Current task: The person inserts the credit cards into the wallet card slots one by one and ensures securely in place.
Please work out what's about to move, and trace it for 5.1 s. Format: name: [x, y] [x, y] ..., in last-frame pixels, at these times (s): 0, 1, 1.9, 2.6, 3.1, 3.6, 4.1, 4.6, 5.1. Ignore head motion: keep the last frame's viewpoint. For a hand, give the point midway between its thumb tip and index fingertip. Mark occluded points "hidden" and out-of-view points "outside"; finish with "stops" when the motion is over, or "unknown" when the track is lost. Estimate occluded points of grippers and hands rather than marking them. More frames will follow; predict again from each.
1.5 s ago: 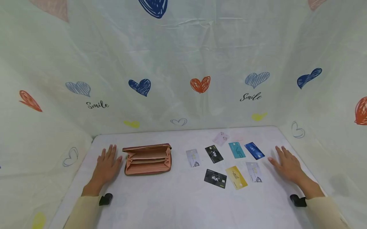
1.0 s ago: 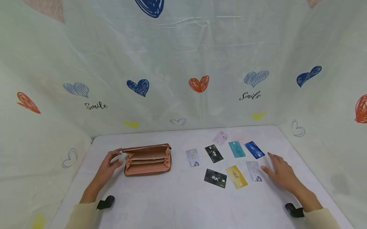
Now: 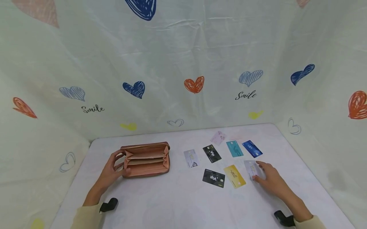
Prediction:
silver credit card: [252, 170] [250, 168] [249, 168] [251, 171] [252, 168] [237, 165] [206, 168] [182, 161] [164, 150]
right hand: [255, 171] [253, 169] [253, 171] [255, 168] [256, 166] [240, 164] [208, 165] [185, 158] [165, 148]

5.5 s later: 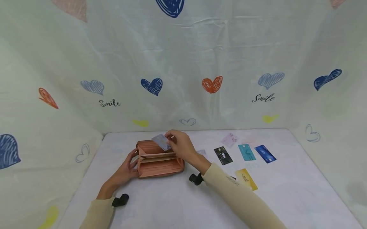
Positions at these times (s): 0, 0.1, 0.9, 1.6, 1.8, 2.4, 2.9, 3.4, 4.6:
silver credit card: [163, 142] [161, 142] [152, 140] [150, 142] [149, 142] [148, 144] [147, 144] [146, 145] [159, 143]
right hand: [164, 140] [162, 140] [151, 138] [148, 140] [147, 142] [146, 143] [147, 144] [143, 152] [179, 157]

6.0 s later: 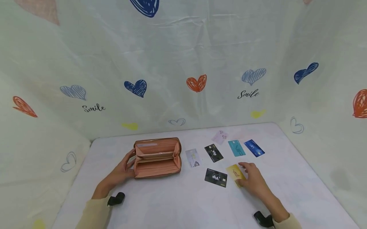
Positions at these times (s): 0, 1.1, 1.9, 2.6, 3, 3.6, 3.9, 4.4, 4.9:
gold credit card: [237, 175] [236, 173] [236, 166] [207, 153] [189, 143] [170, 137] [168, 137] [167, 140] [166, 141]
right hand: [237, 174] [237, 177] [238, 167] [209, 153] [190, 143] [170, 134] [168, 134] [165, 138] [164, 140]

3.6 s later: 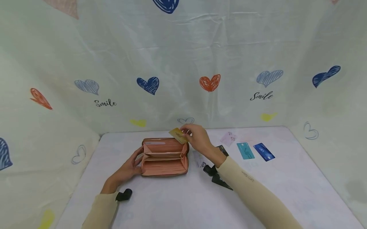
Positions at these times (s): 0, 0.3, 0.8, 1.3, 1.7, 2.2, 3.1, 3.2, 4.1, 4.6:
gold credit card: [179, 135] [177, 135] [176, 139] stops
right hand: [179, 133] [177, 133] [174, 137] [173, 138] [172, 141] [173, 140] [185, 142] [191, 144] [223, 175] [221, 180]

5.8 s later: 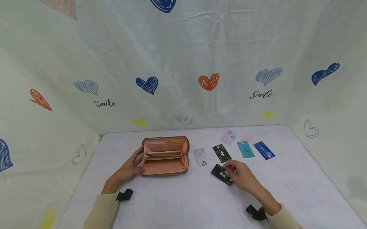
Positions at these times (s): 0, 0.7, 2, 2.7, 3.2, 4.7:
black VIP card: [222, 175] [204, 156] [161, 137] [158, 139] [155, 141] [153, 144]
right hand: [224, 173] [207, 154] [162, 136] [158, 137] [154, 140] [149, 144]

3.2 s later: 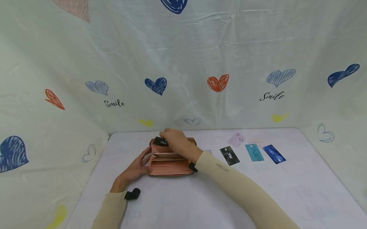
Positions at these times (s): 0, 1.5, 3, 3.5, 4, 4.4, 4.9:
right hand: [161, 140] [156, 144] [155, 147] [156, 144] [156, 145] [161, 146] [193, 149]

